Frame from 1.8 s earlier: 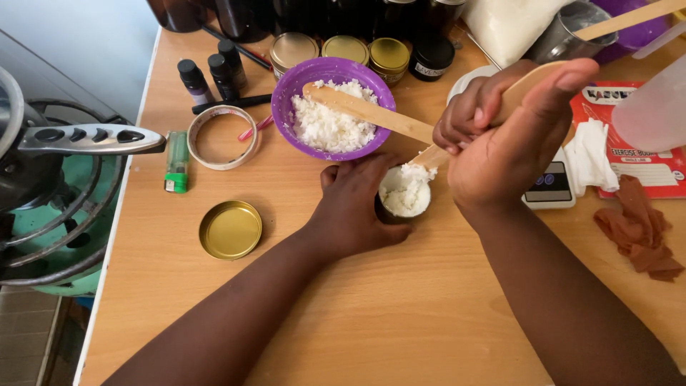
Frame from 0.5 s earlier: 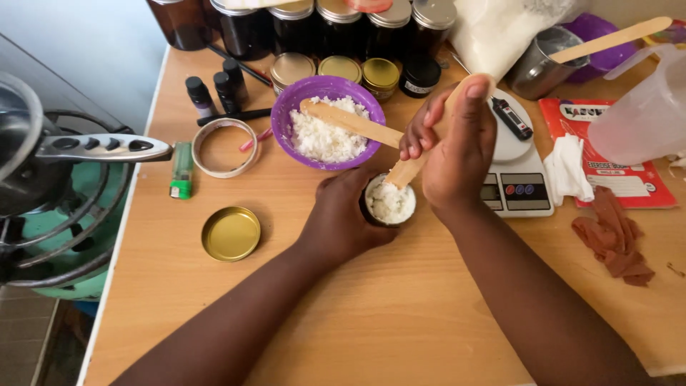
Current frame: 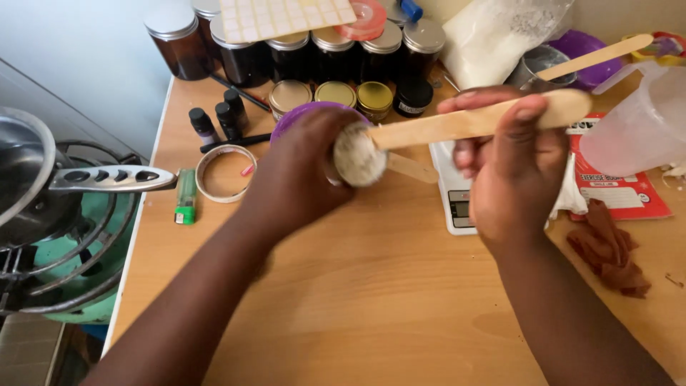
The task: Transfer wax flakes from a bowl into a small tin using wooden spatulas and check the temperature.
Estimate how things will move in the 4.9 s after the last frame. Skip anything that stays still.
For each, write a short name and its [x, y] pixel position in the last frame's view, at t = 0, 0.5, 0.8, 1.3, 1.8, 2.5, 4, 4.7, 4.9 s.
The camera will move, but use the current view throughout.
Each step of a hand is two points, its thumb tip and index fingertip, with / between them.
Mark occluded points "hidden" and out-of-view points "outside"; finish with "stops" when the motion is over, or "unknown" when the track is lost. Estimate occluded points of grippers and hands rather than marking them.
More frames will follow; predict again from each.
small round metal tin: [357, 155] [323, 102] [318, 110] [321, 112] [328, 110] [327, 108] [333, 167] [365, 241] [365, 241]
wooden spatula: [478, 120] [407, 107] [398, 128] [415, 116] [401, 121] [418, 113] [386, 118] [375, 125] [367, 127]
left hand: [352, 176]/[367, 125] [319, 117]/[338, 69] [311, 114]/[338, 88] [318, 109]/[334, 82] [321, 111]/[341, 90] [317, 109]/[335, 82] [342, 221]/[319, 110] [372, 286]/[360, 197] [358, 183]/[331, 153]
right hand: [533, 100]/[464, 112] [470, 104]/[430, 109] [431, 131]/[409, 134] [446, 107]/[418, 113] [446, 100]/[423, 113] [447, 97]/[426, 110] [395, 121]/[395, 115] [375, 132]/[383, 116] [365, 138]/[376, 110]

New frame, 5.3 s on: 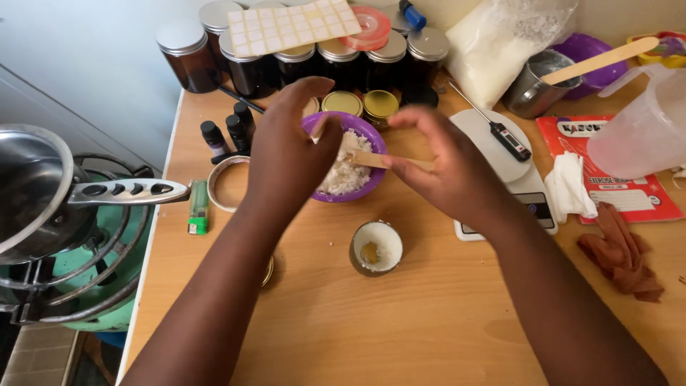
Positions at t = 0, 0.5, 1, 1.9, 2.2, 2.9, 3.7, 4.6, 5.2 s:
wooden spatula: [325, 134] [265, 129] [269, 141] [259, 140] [275, 142] [282, 142] [268, 144] [314, 141] [461, 168]
wooden spatula: [381, 161] [364, 156] [358, 148] [359, 155] [368, 150] [351, 149] [357, 152] [363, 136] [368, 136]
left hand: [333, 122]/[330, 84] [266, 99]/[275, 102] [263, 106]/[280, 135] [215, 109]/[242, 138] [261, 104]/[289, 136] [273, 104]/[279, 140] [256, 136]/[261, 165] [341, 135]/[330, 168] [330, 239]/[334, 242]
right hand: [387, 164]/[393, 120] [408, 169]/[412, 186] [388, 180]/[378, 150] [394, 185]/[375, 157] [399, 176]/[382, 151] [393, 183]/[378, 155] [410, 184]/[378, 153] [371, 150]/[369, 114] [431, 180]/[436, 155]

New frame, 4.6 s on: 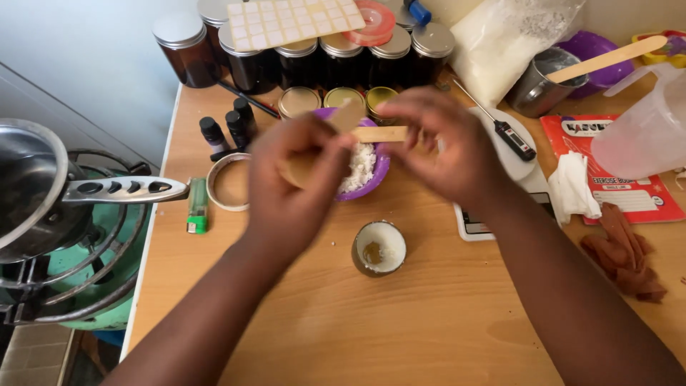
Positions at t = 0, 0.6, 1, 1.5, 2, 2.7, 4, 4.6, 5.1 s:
wooden spatula: [324, 140] [473, 169] [468, 184] [463, 190] [463, 199] [449, 205] [524, 189] [513, 196] [479, 201]
left hand: [353, 134]/[340, 168] [335, 239]/[338, 242] [325, 240]/[316, 256] [324, 159]/[321, 176] [326, 171]/[330, 129] [406, 275]/[389, 218] [404, 278]/[388, 204] [386, 278]/[383, 199] [387, 278]/[388, 203]
right hand: [378, 149]/[377, 112] [442, 181]/[447, 155] [452, 187]/[453, 165] [447, 195]/[446, 173] [449, 203]/[438, 183] [461, 199]/[441, 178] [560, 163]/[528, 159] [546, 168]/[520, 165] [503, 184]/[489, 160]

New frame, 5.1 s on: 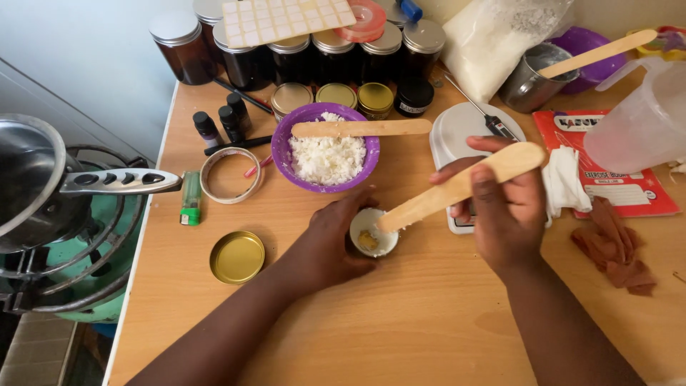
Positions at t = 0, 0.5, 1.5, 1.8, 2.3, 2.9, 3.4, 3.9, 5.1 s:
small round metal tin: [372, 234] [387, 222] stops
wooden spatula: [460, 188] [443, 176] [454, 175] [443, 169] [424, 161] [427, 158] [437, 172] [438, 177] [406, 177]
left hand: [375, 267]/[376, 193] [405, 260]/[389, 202] [400, 252]/[391, 197] stops
right hand: [482, 169]/[470, 147] [478, 133]/[446, 127] [514, 162]/[445, 184] [505, 144]/[448, 175] [475, 103]/[440, 147] [478, 100]/[440, 136] [497, 135]/[453, 176] [498, 155]/[450, 189] [431, 131]/[413, 182]

